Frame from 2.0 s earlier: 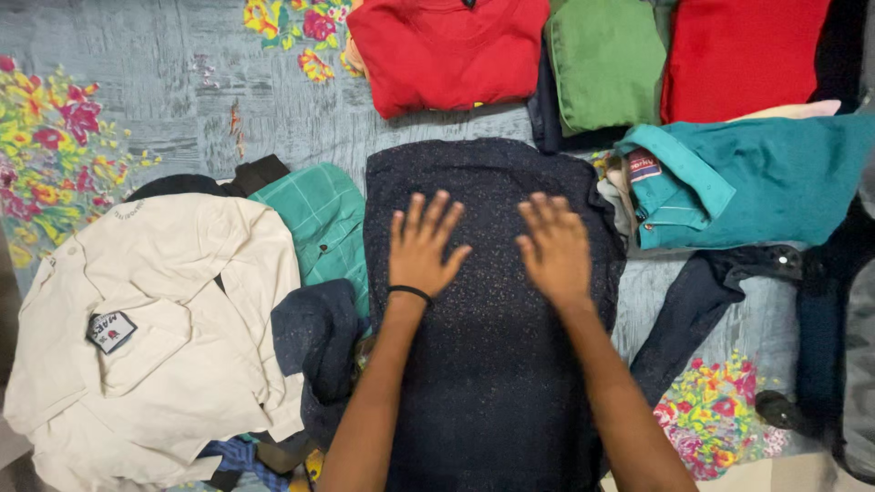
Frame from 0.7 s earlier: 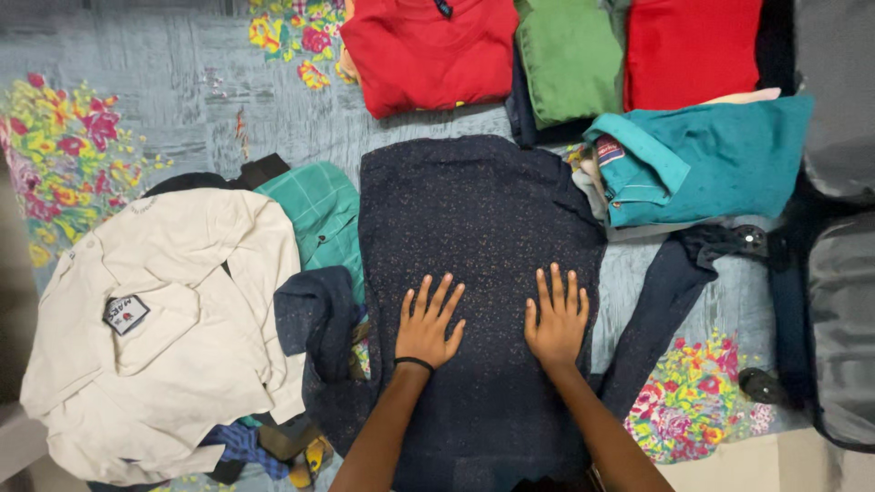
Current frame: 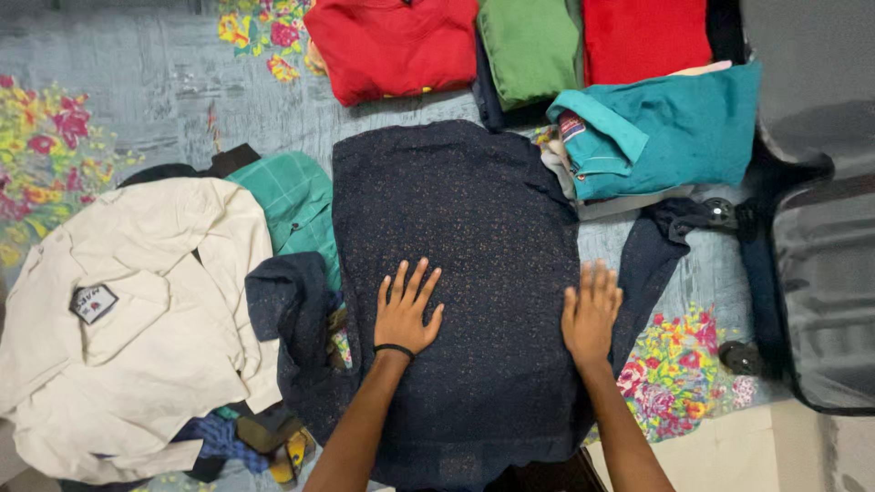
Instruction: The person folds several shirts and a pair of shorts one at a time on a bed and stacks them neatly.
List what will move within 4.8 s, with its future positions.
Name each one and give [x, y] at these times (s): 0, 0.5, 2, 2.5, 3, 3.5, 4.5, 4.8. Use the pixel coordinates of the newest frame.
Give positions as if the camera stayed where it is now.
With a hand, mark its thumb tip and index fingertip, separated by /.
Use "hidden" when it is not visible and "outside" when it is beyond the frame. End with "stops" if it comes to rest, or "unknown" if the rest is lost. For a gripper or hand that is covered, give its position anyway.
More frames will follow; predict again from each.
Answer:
left hand: [440, 305]/[437, 267] [438, 302]/[437, 265] [463, 385]/[460, 348] [454, 385]/[452, 351] [454, 384]/[453, 350] [454, 384]/[453, 350] [453, 385]/[451, 351] [494, 394]/[486, 358]
right hand: [562, 291]/[576, 261] [530, 312]/[541, 281] [475, 359]/[479, 327] [549, 364]/[566, 339] [510, 379]/[519, 350] [486, 388]/[488, 358] [483, 382]/[487, 354] [496, 385]/[503, 356]

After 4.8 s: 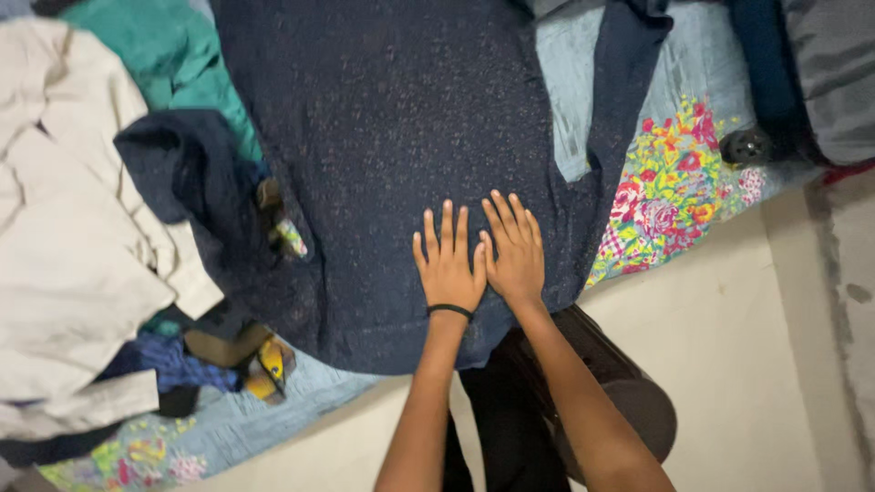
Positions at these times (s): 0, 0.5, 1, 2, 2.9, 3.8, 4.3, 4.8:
navy patterned long-sleeve shirt: [403, 137] [403, 137] [403, 137] [483, 63] [451, 83] [423, 101] [427, 103] [405, 124]
left hand: [481, 243]/[464, 205] [481, 243]/[464, 204] [478, 243]/[462, 203] [474, 238]/[460, 202] [693, 215]/[672, 171] [686, 171]/[654, 143] [729, 187]/[700, 146] [603, 209]/[599, 189]
right hand: [481, 232]/[482, 197] [531, 217]/[533, 190] [639, 41]/[691, 12] outside outside [790, 170]/[786, 148] [754, 170]/[755, 146] [652, 242]/[652, 208]

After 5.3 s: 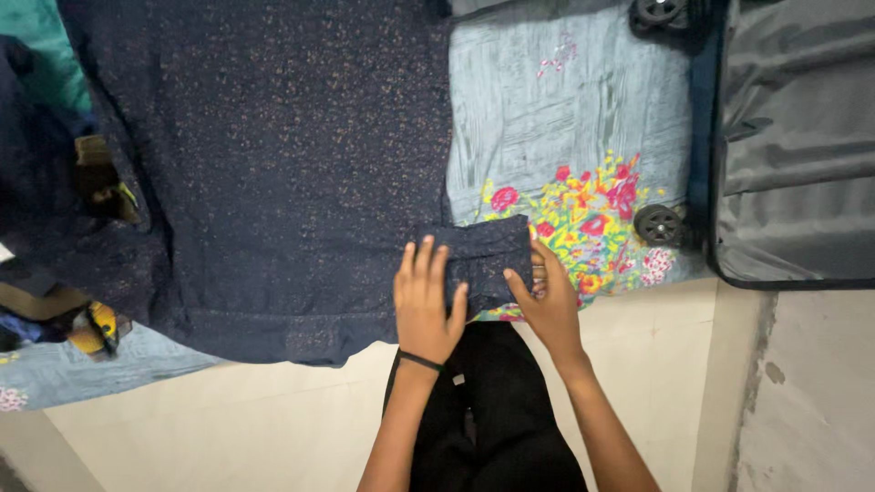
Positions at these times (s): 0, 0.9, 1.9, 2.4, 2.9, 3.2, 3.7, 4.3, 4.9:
navy patterned long-sleeve shirt: [287, 130] [304, 141] [267, 111] [276, 108] [267, 113] [291, 115] [276, 100] [258, 96] [189, 115]
left hand: [457, 282]/[430, 246] [316, 315]/[340, 283] [322, 297]/[315, 266] [315, 299]/[300, 263] [299, 297]/[289, 277] [321, 297]/[307, 266] [311, 293]/[296, 259] [307, 295]/[290, 260] [155, 315]/[115, 291]
right hand: [509, 275]/[532, 244] [342, 320]/[338, 289] outside unknown

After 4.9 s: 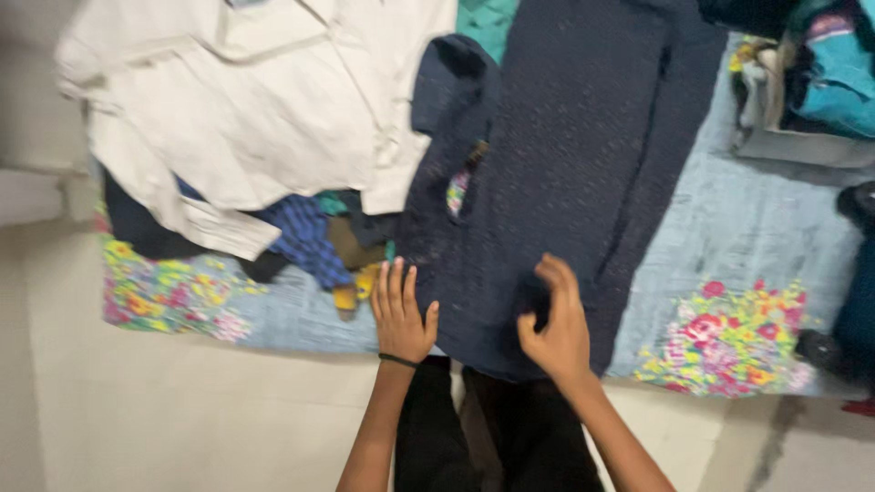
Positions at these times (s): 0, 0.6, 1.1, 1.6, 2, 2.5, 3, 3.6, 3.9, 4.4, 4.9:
navy patterned long-sleeve shirt: [581, 164] [523, 175] [538, 170] [556, 271] [534, 280] [537, 239] [470, 251] [441, 247] [475, 219] [517, 192] [491, 200]
left hand: [434, 301]/[419, 271] [402, 288]/[384, 254] [286, 241]/[271, 199] [73, 270]/outside outside [8, 285]/outside outside [110, 268]/[104, 247] [107, 243]/[150, 220] [227, 217]/[222, 206] [183, 217]/[184, 215]
right hand: [523, 306]/[541, 263] [418, 74]/[405, 52] [222, 79]/[208, 44] [202, 232]/[177, 179] [430, 390]/[425, 378] [475, 347]/[469, 333] [292, 335]/[292, 321] [87, 280]/[124, 241] [205, 237]/[205, 235] [306, 259]/[316, 253] [310, 278]/[333, 261]

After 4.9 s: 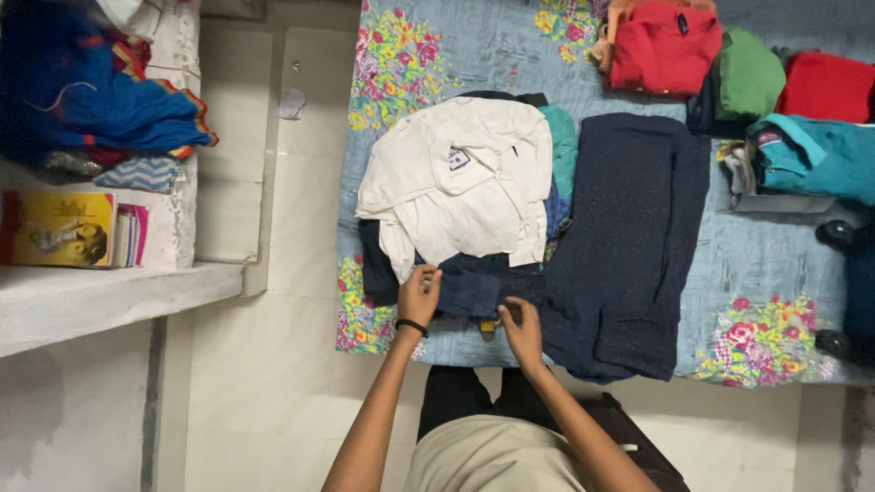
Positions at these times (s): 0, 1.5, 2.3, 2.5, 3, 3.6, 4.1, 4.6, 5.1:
navy patterned long-sleeve shirt: [629, 246] [641, 247] [634, 257] [644, 256] [630, 245] [625, 237] [626, 233] [636, 232] [630, 228]
left hand: [440, 272]/[435, 272] [489, 305]/[506, 303] [513, 313]/[496, 314] [528, 310]/[506, 313] [524, 321]/[514, 315] [573, 336]/[561, 332] [581, 325]/[564, 316] [589, 282]/[580, 282] [573, 154]/[556, 139]
right hand: [500, 309]/[510, 297] [544, 336]/[531, 325] [550, 335]/[547, 327] [553, 344]/[564, 331] [546, 344]/[557, 326] [595, 348]/[586, 335] [605, 344]/[615, 334] [629, 334]/[642, 321] [569, 275]/[583, 255]

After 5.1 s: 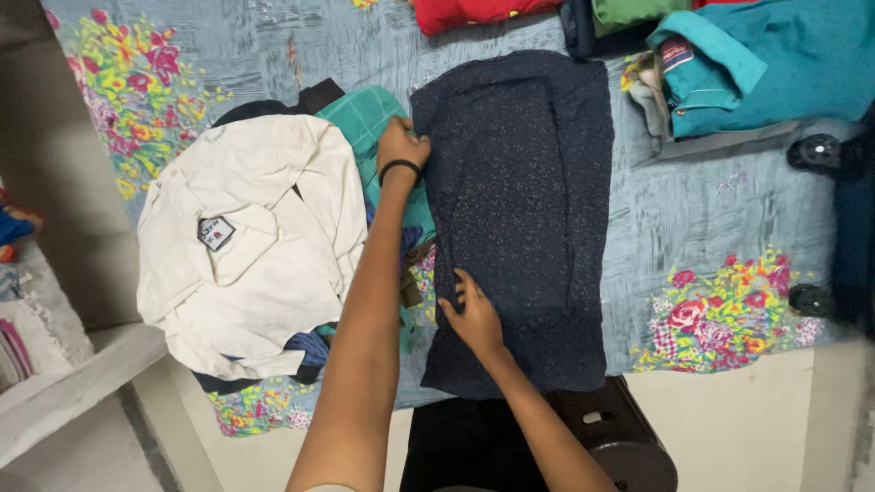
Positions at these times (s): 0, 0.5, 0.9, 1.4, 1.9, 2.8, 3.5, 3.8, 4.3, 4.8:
navy patterned long-sleeve shirt: [517, 221] [516, 216] [521, 208] [527, 219] [516, 215] [532, 227] [526, 287] [532, 295] [530, 227] [522, 215]
left hand: [427, 137]/[403, 122] [463, 115]/[453, 116] [474, 262]/[463, 231] [450, 359]/[442, 352] [455, 349]/[433, 333] [487, 361]/[471, 340] [468, 394]/[469, 376] [479, 367]/[477, 350] [459, 202]/[470, 207] [461, 195]/[426, 149]
right hand: [445, 304]/[461, 273] [479, 287]/[481, 275] [511, 294]/[518, 277] [581, 359]/[602, 350] [566, 354]/[576, 340] [575, 357]/[584, 333] [589, 413]/[603, 380] [605, 387]/[619, 356] [616, 196]/[600, 187] [584, 197]/[620, 137]

